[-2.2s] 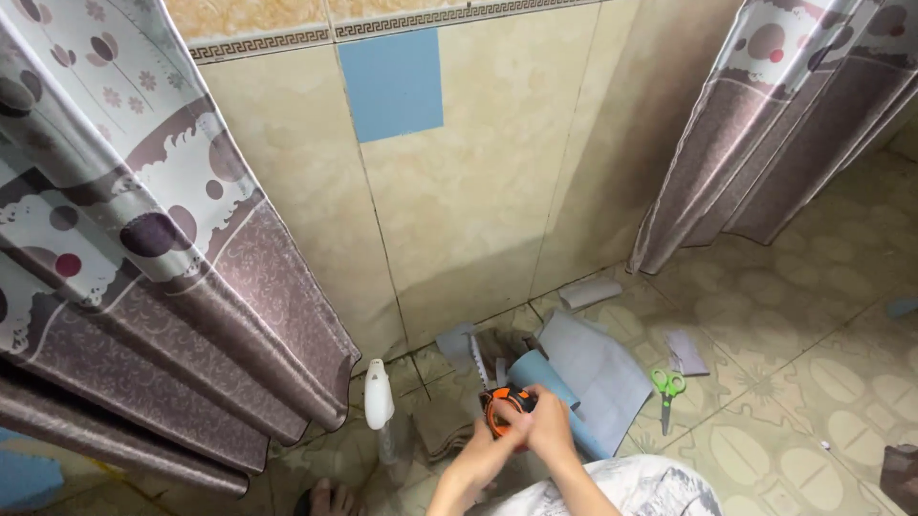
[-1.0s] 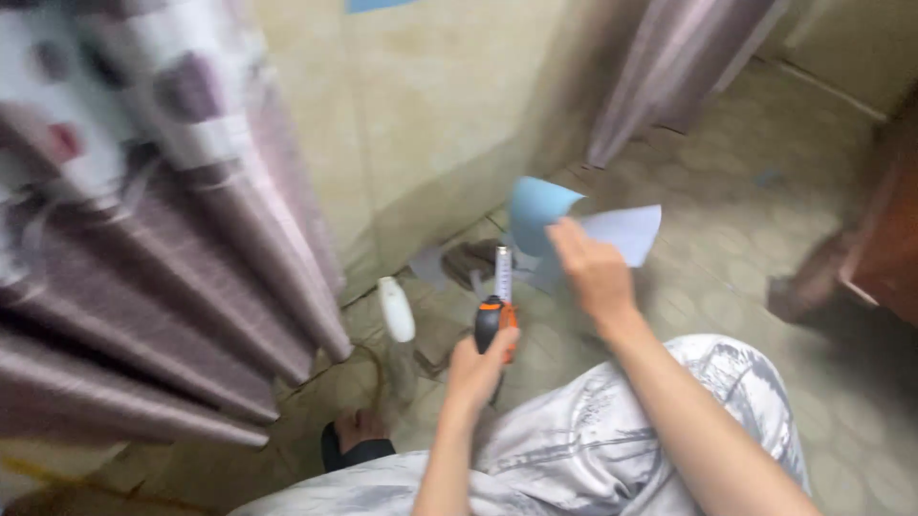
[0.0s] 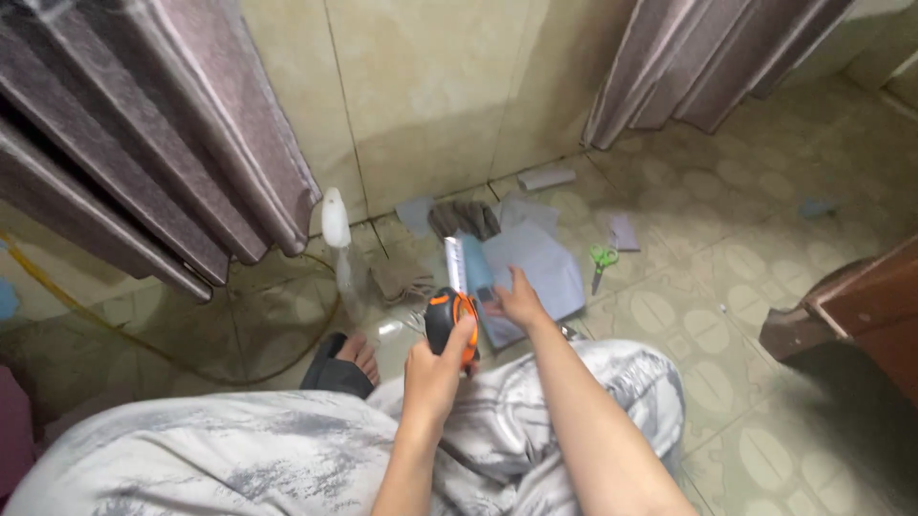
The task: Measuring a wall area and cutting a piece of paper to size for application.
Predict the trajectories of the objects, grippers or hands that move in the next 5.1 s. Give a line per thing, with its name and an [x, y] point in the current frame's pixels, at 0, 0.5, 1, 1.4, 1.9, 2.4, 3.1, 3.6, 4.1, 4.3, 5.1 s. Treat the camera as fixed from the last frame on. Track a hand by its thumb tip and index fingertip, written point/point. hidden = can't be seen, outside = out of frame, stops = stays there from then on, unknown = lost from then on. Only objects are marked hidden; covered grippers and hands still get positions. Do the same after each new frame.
orange and black tape measure: [452, 324] [437, 325] [434, 335] [426, 351] [464, 329] [456, 336] [470, 361] [471, 364] [464, 364] [459, 364] [450, 376]
left hand: [472, 317]/[470, 350] [445, 335]/[456, 348] [417, 338]/[427, 354] [352, 344]/[360, 358] [467, 324]/[465, 324] [470, 347]/[450, 364] [479, 379]/[453, 364] [478, 384]/[456, 380] [471, 386]/[449, 377] [467, 385]/[448, 376] [450, 399]/[433, 383]
right hand: [498, 288]/[504, 266] [492, 334]/[498, 329] [496, 359]/[480, 346] [501, 341]/[495, 320] [496, 367]/[489, 356] [481, 372]/[470, 352] [514, 339]/[501, 309] [518, 344]/[497, 306] [516, 339]/[498, 309] [518, 341]/[496, 311] [510, 344]/[500, 311]

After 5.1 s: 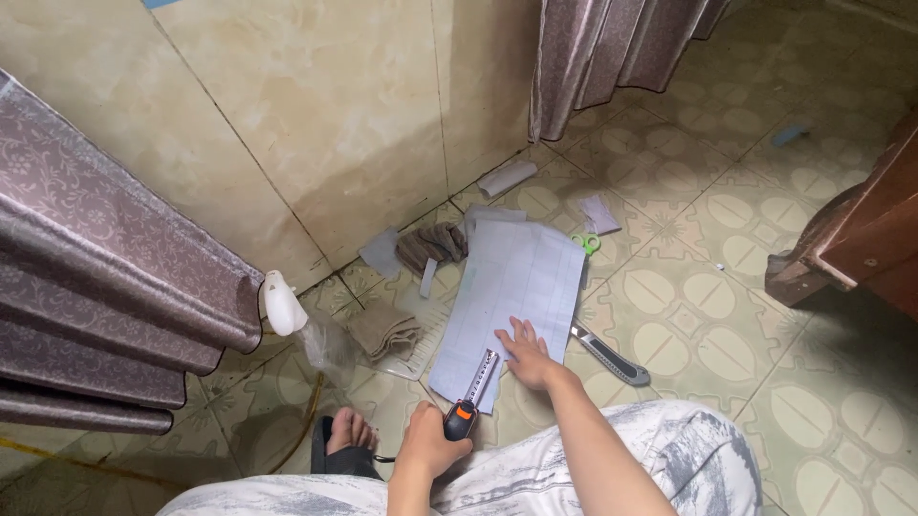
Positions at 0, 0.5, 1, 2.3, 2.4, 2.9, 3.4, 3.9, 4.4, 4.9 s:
orange and black tape measure: [460, 419] [466, 411] [473, 415] [477, 415] stops
left hand: [465, 444]/[444, 429] [477, 429]/[453, 387] [482, 428]/[462, 413] [483, 430]/[464, 411] [481, 429]/[462, 412] [481, 426]/[466, 417] [483, 431]/[465, 417] stops
right hand: [516, 363]/[499, 329] [504, 379]/[499, 328] [501, 378]/[499, 328] [495, 412]/[500, 329] [498, 411]/[500, 328] [499, 412]/[501, 328] [497, 416]/[500, 329] [501, 399]/[497, 330] [510, 354]/[500, 360] [527, 366]/[507, 356]

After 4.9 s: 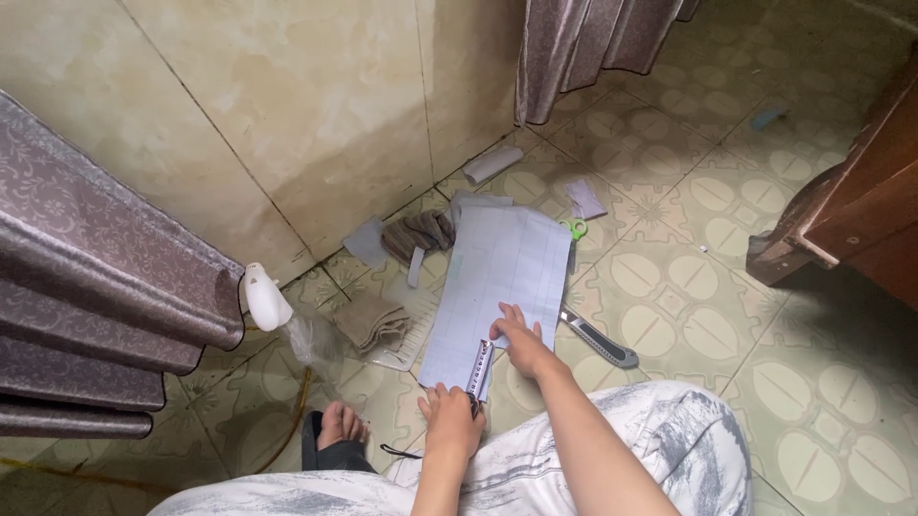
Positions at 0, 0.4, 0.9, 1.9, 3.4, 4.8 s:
right hand: [518, 351]/[497, 342] [513, 347]/[494, 341] [515, 348]/[505, 342] [487, 397]/[480, 333] [510, 346]/[487, 320] [535, 332]/[506, 300]

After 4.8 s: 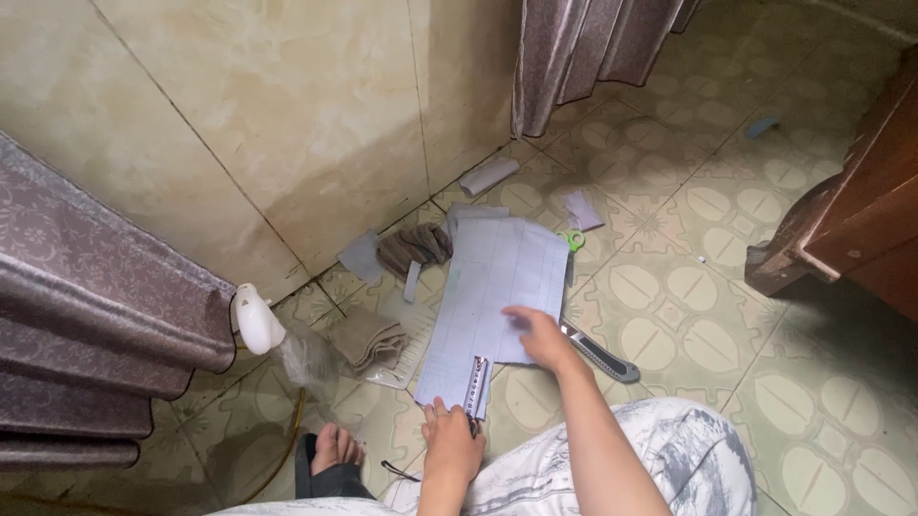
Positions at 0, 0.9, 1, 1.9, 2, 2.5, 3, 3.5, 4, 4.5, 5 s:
right hand: [532, 345]/[502, 313] [515, 356]/[502, 329] [510, 363]/[496, 328] [490, 417]/[484, 330] [489, 417]/[483, 329] [487, 422]/[485, 328] [504, 368]/[493, 310] [490, 388]/[490, 347] [490, 414]/[489, 345] [490, 409]/[489, 341] [504, 380]/[487, 350]

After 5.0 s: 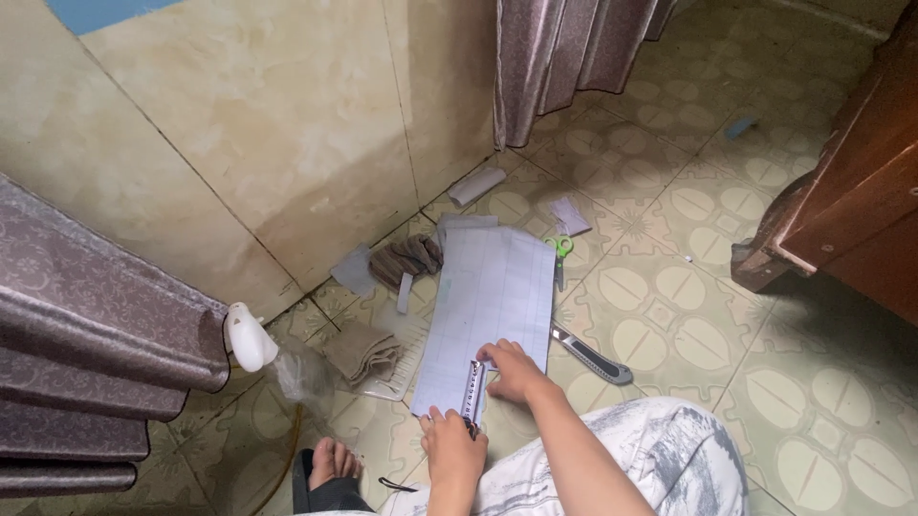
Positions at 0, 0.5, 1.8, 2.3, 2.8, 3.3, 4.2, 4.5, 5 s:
left hand: [477, 438]/[457, 426] [323, 429]/[331, 453] [473, 439]/[453, 429] [474, 449]/[451, 423] [471, 451]/[451, 430] [471, 448]/[454, 430] [473, 441]/[453, 431] [473, 442]/[455, 433] [326, 428]/[337, 450]
right hand: [496, 390]/[479, 360] [507, 365]/[476, 360] [507, 365]/[481, 355] [506, 369]/[480, 364] [502, 364]/[481, 363] [506, 368]/[480, 364] [501, 375]/[479, 366] [506, 372]/[479, 367] [510, 367]/[489, 361]

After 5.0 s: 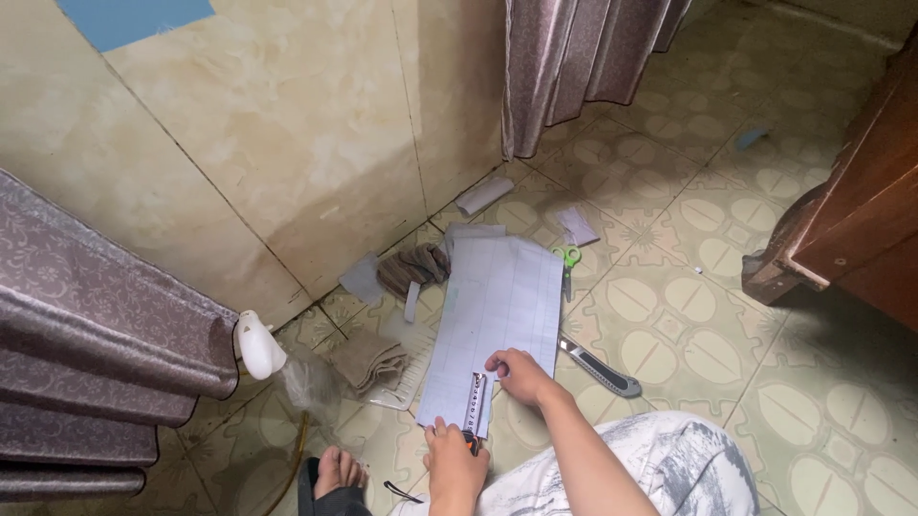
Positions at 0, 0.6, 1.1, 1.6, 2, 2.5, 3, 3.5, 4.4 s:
orange and black tape measure: [472, 440] [466, 422] [474, 396] [473, 388] [472, 386] [472, 381] [472, 380] [470, 381] [477, 388]
grey and black utility knife: [602, 371] [602, 371] [596, 347] [543, 346] [522, 365] [520, 368] [518, 368] stops
left hand: [325, 441]/[335, 463] [320, 444]/[330, 456] [322, 443]/[334, 459] [479, 421]/[466, 377] [478, 422]/[466, 379] [478, 422]/[468, 379] [478, 422]/[468, 378] [480, 423]/[465, 380] [478, 417]/[467, 402]
right hand: [510, 380]/[489, 373] [583, 351]/[589, 321] [596, 362]/[599, 356] [542, 355]/[538, 341] [525, 376]/[520, 366] [523, 380]/[513, 360] stops

